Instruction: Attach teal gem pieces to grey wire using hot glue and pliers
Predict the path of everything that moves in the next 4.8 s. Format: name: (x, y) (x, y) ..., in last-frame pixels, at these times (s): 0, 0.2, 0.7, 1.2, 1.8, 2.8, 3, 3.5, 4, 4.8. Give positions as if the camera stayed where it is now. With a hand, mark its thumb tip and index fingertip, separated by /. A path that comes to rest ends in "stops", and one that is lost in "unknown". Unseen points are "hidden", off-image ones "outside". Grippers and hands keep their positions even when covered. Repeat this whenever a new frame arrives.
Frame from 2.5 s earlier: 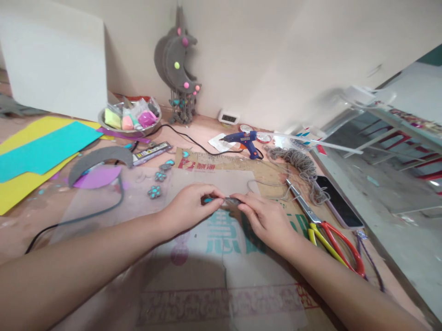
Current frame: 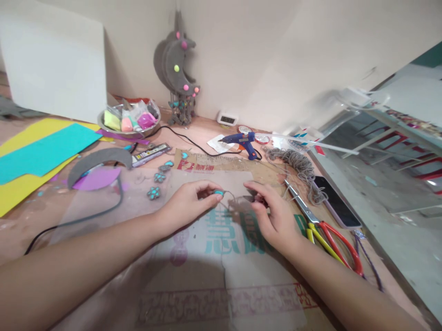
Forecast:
small teal gem piece: (218, 193) (218, 193) (220, 196) (219, 196) (218, 195) (224, 204) (226, 203) (226, 208) (226, 205) (224, 201)
small metal thread snips: (243, 201) (239, 199) (238, 198) (237, 199) (242, 197) (236, 227) (237, 226) (238, 234) (237, 230) (247, 209)
thin grey twine strand: (231, 194) (247, 184) stops
left hand: (222, 197)/(224, 195) (222, 197)/(225, 196) (223, 200)/(226, 199) (222, 201)/(226, 200) (222, 200)/(225, 200) (225, 209)/(228, 206) (225, 207)/(227, 208) (226, 211)/(227, 214) (227, 209)/(226, 214) (223, 204)/(225, 208)
right hand: (252, 202)/(245, 187) (240, 206)/(237, 193) (238, 205)/(236, 194) (238, 204)/(236, 195) (246, 202)/(240, 195) (238, 212)/(230, 207) (236, 211)/(231, 205) (238, 215)/(232, 212) (239, 212)/(231, 208) (245, 211)/(241, 194)

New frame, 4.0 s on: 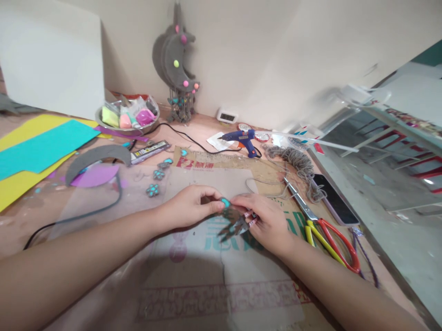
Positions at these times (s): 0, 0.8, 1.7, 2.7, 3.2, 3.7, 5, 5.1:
small metal thread snips: (237, 227) (246, 206) (234, 202) (235, 199) (236, 201) (236, 200) (247, 209) (247, 210)
left hand: (227, 206)/(225, 211) (223, 201)/(224, 205) (222, 202)/(225, 205) (221, 198)/(222, 202) (221, 198)/(222, 203) (221, 199)/(223, 203) (226, 201)/(221, 206) (226, 201)/(222, 208)
right hand: (239, 209)/(231, 205) (245, 208)/(241, 191) (234, 205)/(228, 199) stops

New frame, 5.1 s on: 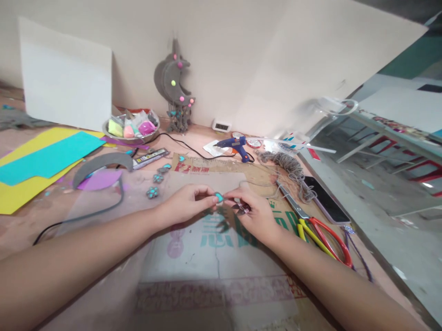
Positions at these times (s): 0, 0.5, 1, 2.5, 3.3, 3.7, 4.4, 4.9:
small teal gem piece: (219, 197) (220, 199) (220, 199) (209, 180) (214, 187) (220, 193) (219, 199) (215, 193)
small metal thread snips: (239, 208) (239, 214) (239, 212) (253, 194) (258, 190) (247, 197) (243, 200) (231, 196)
thin grey twine strand: (242, 183) (241, 183) (240, 183) (230, 174) (235, 170) stops
left hand: (220, 199)/(217, 207) (221, 203)/(216, 212) (221, 202)/(217, 210) (209, 175)/(207, 184) (213, 183)/(211, 188) (217, 199)/(218, 198) (218, 197)/(216, 203) (215, 191)/(211, 199)
right hand: (229, 204)/(224, 199) (229, 207)/(225, 204) (227, 206)/(224, 200) (238, 193)/(232, 199) (241, 194)/(236, 205) (229, 196)/(223, 184) (223, 202)/(220, 203) (235, 200)/(230, 192)

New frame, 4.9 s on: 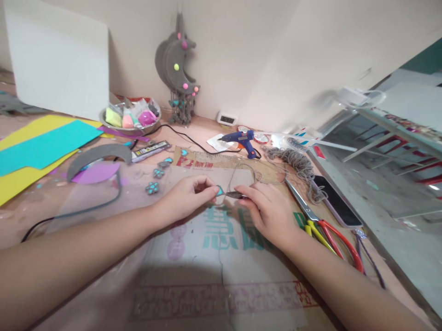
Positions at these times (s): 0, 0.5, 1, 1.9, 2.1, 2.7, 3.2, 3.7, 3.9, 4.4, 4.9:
small teal gem piece: (220, 191) (219, 192) (219, 192) (219, 191) (218, 191) (219, 192) (223, 191) (225, 197) stops
small metal thread snips: (237, 195) (233, 196) (233, 196) (233, 196) (233, 196) (234, 196) (250, 203) (245, 212) (245, 213) (243, 215) (237, 195)
left hand: (220, 189)/(215, 198) (219, 190)/(215, 199) (219, 190)/(214, 199) (219, 189)/(214, 198) (219, 189)/(214, 199) (219, 190)/(215, 199) (222, 192)/(220, 198) (223, 199)/(222, 205) (225, 201)/(222, 208) (224, 201)/(223, 206) (221, 201)/(224, 203)
right hand: (242, 200)/(236, 190) (236, 200)/(234, 192) (238, 200)/(234, 193) (237, 200)/(233, 192) (237, 200)/(233, 193) (237, 200)/(233, 193) (238, 203)/(235, 190) (240, 204)/(230, 197) (239, 205)/(230, 201) (243, 205)/(230, 198) (239, 199)/(231, 187)

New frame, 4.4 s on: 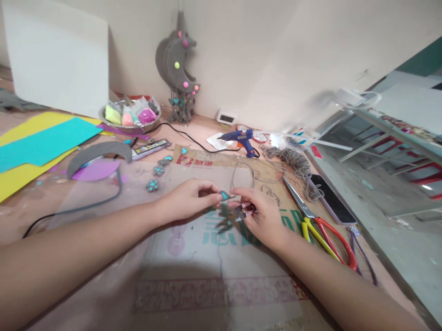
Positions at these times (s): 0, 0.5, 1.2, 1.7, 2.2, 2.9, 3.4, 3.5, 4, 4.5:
small metal thread snips: (242, 211) (236, 192) (234, 194) (234, 195) (241, 196) (238, 208) (238, 208) (240, 206) (244, 203) (242, 203)
left hand: (223, 198)/(222, 203) (221, 198)/(223, 200) (219, 197)/(221, 199) (220, 198)/(222, 199) (218, 195)/(219, 198) (222, 198)/(225, 200) (222, 197)/(222, 202) (220, 194)/(223, 202) (222, 203)/(230, 199) (221, 199)/(226, 201)
right hand: (242, 203)/(230, 195) (238, 196)/(230, 184) (235, 199)/(228, 189) (235, 199)/(227, 190) (236, 199)/(235, 189) (240, 203)/(231, 199) (237, 204)/(230, 199) (236, 203)/(230, 199) (230, 204)/(226, 205) (232, 204)/(230, 201)

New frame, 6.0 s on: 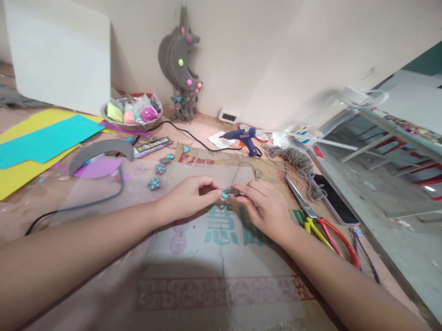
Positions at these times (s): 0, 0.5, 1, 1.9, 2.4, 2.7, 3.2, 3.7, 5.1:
small teal gem piece: (224, 195) (226, 194) (226, 197) (227, 193) (228, 192) (228, 194) (228, 194) (220, 178) (224, 189)
small metal thread snips: (236, 192) (237, 193) (236, 194) (239, 191) (246, 197) (246, 199) (246, 199) (256, 210) (247, 196)
left hand: (221, 194)/(222, 199) (221, 194)/(222, 199) (222, 195)/(222, 200) (223, 193)/(222, 198) (224, 192)/(224, 197) (225, 195)/(223, 198) (226, 194)/(224, 197) (221, 178)/(215, 185) (224, 191)/(222, 195)
right hand: (238, 197)/(233, 189) (238, 199)/(233, 189) (237, 199)/(232, 190) (241, 196)/(235, 187) (233, 200)/(232, 196) (233, 197)/(231, 204) (231, 196)/(231, 202) (245, 216)/(251, 234) (233, 195)/(228, 199)

